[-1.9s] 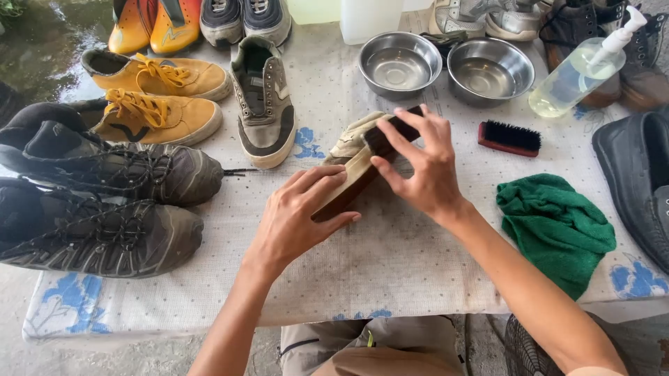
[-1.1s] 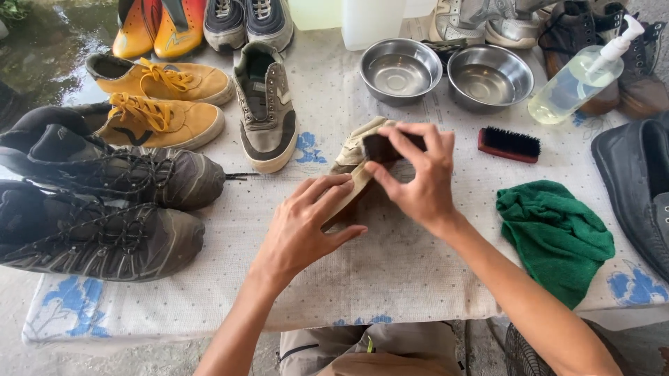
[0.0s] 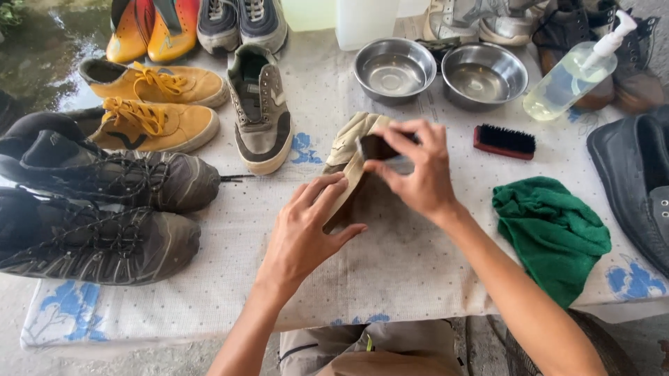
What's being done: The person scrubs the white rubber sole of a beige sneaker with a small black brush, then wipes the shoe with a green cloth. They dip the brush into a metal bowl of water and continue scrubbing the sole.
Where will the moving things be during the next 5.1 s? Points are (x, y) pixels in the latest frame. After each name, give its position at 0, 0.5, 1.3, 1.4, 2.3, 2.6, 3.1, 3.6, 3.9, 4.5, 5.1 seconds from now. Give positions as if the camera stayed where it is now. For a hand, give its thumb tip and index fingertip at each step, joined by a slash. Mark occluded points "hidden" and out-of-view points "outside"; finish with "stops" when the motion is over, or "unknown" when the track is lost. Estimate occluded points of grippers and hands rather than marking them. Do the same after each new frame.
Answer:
small black scrubbing brush: (388, 144) (389, 138) (386, 137) (386, 133) (379, 150) (386, 142) (392, 137) (383, 138) (375, 147) (367, 156) (357, 167)
left hand: (365, 229)/(348, 185) (361, 229)/(345, 182) (355, 206)/(350, 184) (358, 208)/(355, 186) (364, 214)/(354, 188) (362, 214)/(357, 190) (363, 215)/(358, 190) (359, 214)/(353, 186) (355, 215)/(349, 187) (350, 218)/(343, 187) (355, 218)/(338, 206)
right hand: (364, 169)/(375, 136) (367, 163)/(375, 132) (373, 163)/(370, 133) (374, 157)/(371, 126) (370, 184)/(360, 153) (377, 177)/(369, 145) (381, 171)/(371, 141) (367, 174)/(365, 143) (363, 183)/(356, 150) (356, 190)/(349, 155) (351, 202)/(342, 165)

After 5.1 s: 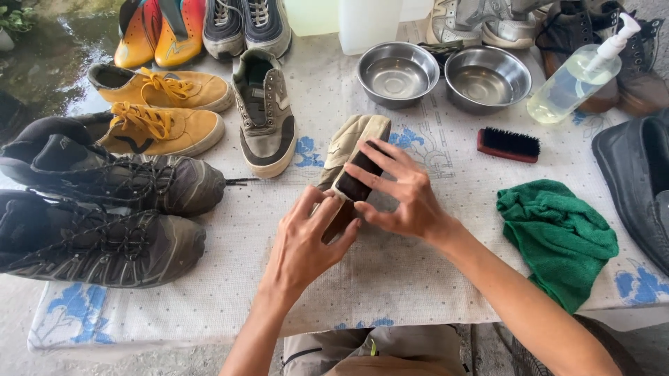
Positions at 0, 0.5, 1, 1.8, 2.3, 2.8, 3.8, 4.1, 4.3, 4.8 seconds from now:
small black scrubbing brush: (362, 171) (367, 162) (383, 140) (394, 135) (394, 142) (392, 132) (395, 125) (397, 125) (381, 140) (388, 135)
left hand: (360, 223)/(343, 210) (360, 221)/(341, 211) (352, 217)/(339, 209) (371, 232)/(353, 211) (357, 224)/(347, 209) (338, 214)/(325, 194) (335, 219)/(317, 192) (332, 222)/(316, 192) (333, 224)/(316, 192) (336, 230)/(322, 195)
right hand: (356, 206)/(347, 170) (354, 193)/(345, 160) (366, 173)/(363, 138) (379, 164)/(375, 134) (384, 177)/(376, 145) (374, 161)/(374, 129) (377, 151)/(381, 120) (377, 149)/(383, 119) (363, 169)/(366, 140) (372, 166)/(372, 134)

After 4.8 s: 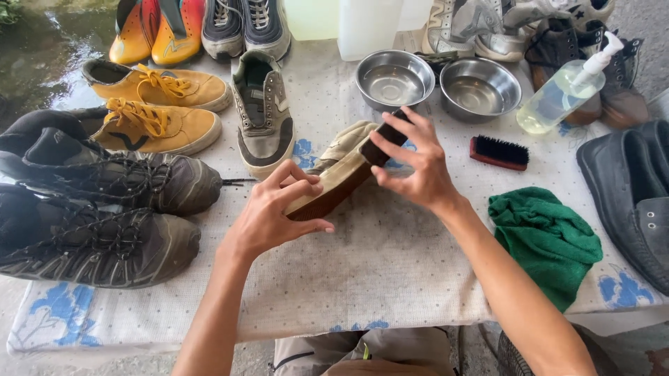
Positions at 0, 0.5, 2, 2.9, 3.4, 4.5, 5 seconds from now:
small black scrubbing brush: (386, 138) (405, 126) (374, 152) (373, 155) (364, 169) (368, 161) (375, 154)
left hand: (334, 230)/(320, 195) (334, 230)/(320, 195) (339, 236)/(324, 202) (340, 228)/(327, 204) (342, 228)/(328, 203) (330, 204)/(323, 204) (333, 201)/(327, 203)
right hand: (369, 168)/(369, 137) (388, 145)/(390, 116) (359, 181)/(357, 149) (356, 176)/(358, 147) (349, 193)/(346, 164) (352, 187)/(351, 158) (360, 181)/(360, 152)

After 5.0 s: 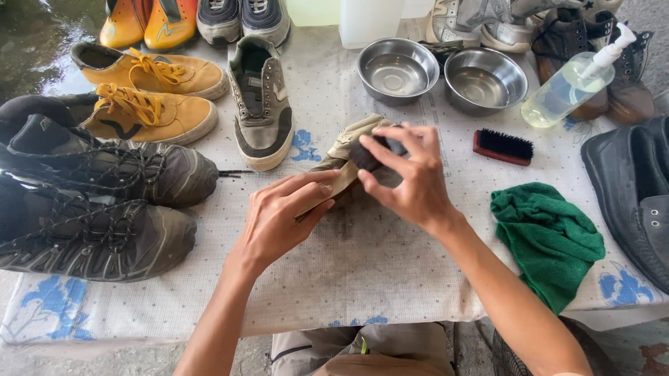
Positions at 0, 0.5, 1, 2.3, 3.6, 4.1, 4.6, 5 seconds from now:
small black scrubbing brush: (377, 147) (387, 142) (376, 152) (367, 167) (356, 173) (360, 168) (362, 165) (362, 172)
left hand: (334, 196)/(328, 199) (333, 198)/(329, 201) (325, 203)/(323, 196) (331, 198)/(326, 197) (323, 191)/(317, 194) stops
right hand: (362, 176)/(362, 146) (367, 163)/(373, 132) (351, 175)/(362, 142) (358, 176)/(355, 151) (348, 185)/(341, 146) (353, 178)/(346, 141) (355, 178)/(347, 141) (357, 186)/(345, 150)

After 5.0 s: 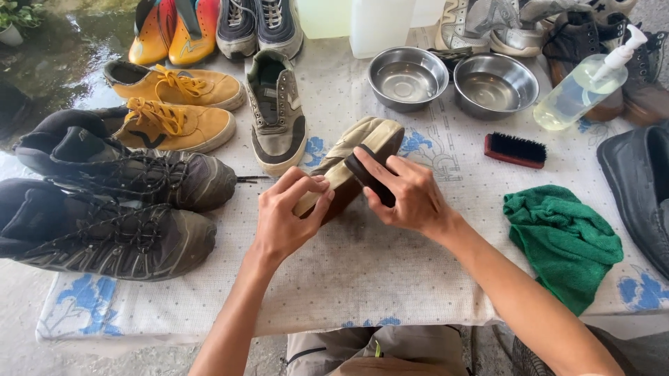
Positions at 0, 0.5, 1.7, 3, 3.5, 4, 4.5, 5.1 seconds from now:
small black scrubbing brush: (371, 175) (374, 173) (373, 177) (365, 159) (367, 160) (383, 143) (385, 149) (383, 155)
right hand: (366, 189)/(354, 155) (368, 185)/(356, 149) (369, 192)/(356, 159) (355, 194)/(349, 154) (350, 186)/(354, 156) (367, 165)/(370, 136) (366, 176)/(367, 145) (366, 184)/(364, 152)

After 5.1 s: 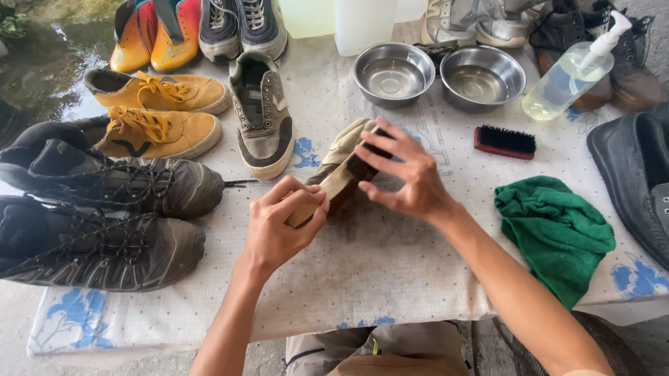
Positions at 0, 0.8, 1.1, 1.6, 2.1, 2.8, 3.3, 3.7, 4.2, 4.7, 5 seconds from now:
small black scrubbing brush: (371, 155) (382, 142) (390, 136) (370, 157) (390, 131) (361, 159) (369, 156) (357, 169) (367, 161) (363, 164) (360, 166)
left hand: (330, 204)/(324, 204) (326, 203)/(320, 203) (326, 202)/(321, 201) (325, 204)/(320, 203) (328, 206)/(322, 205) (330, 206)/(324, 206) (329, 204)/(322, 205) (334, 210)/(322, 201) (332, 209)/(320, 206) (336, 211)/(313, 202) (340, 214)/(314, 203)
right hand: (355, 185)/(352, 152) (362, 167)/(367, 137) (369, 158)/(377, 127) (350, 187)/(352, 155) (370, 154)/(376, 124) (347, 190)/(338, 159) (351, 184)/(347, 154) (342, 204)/(334, 168) (348, 187)/(345, 156) (346, 196)/(342, 165) (341, 195)/(338, 162)

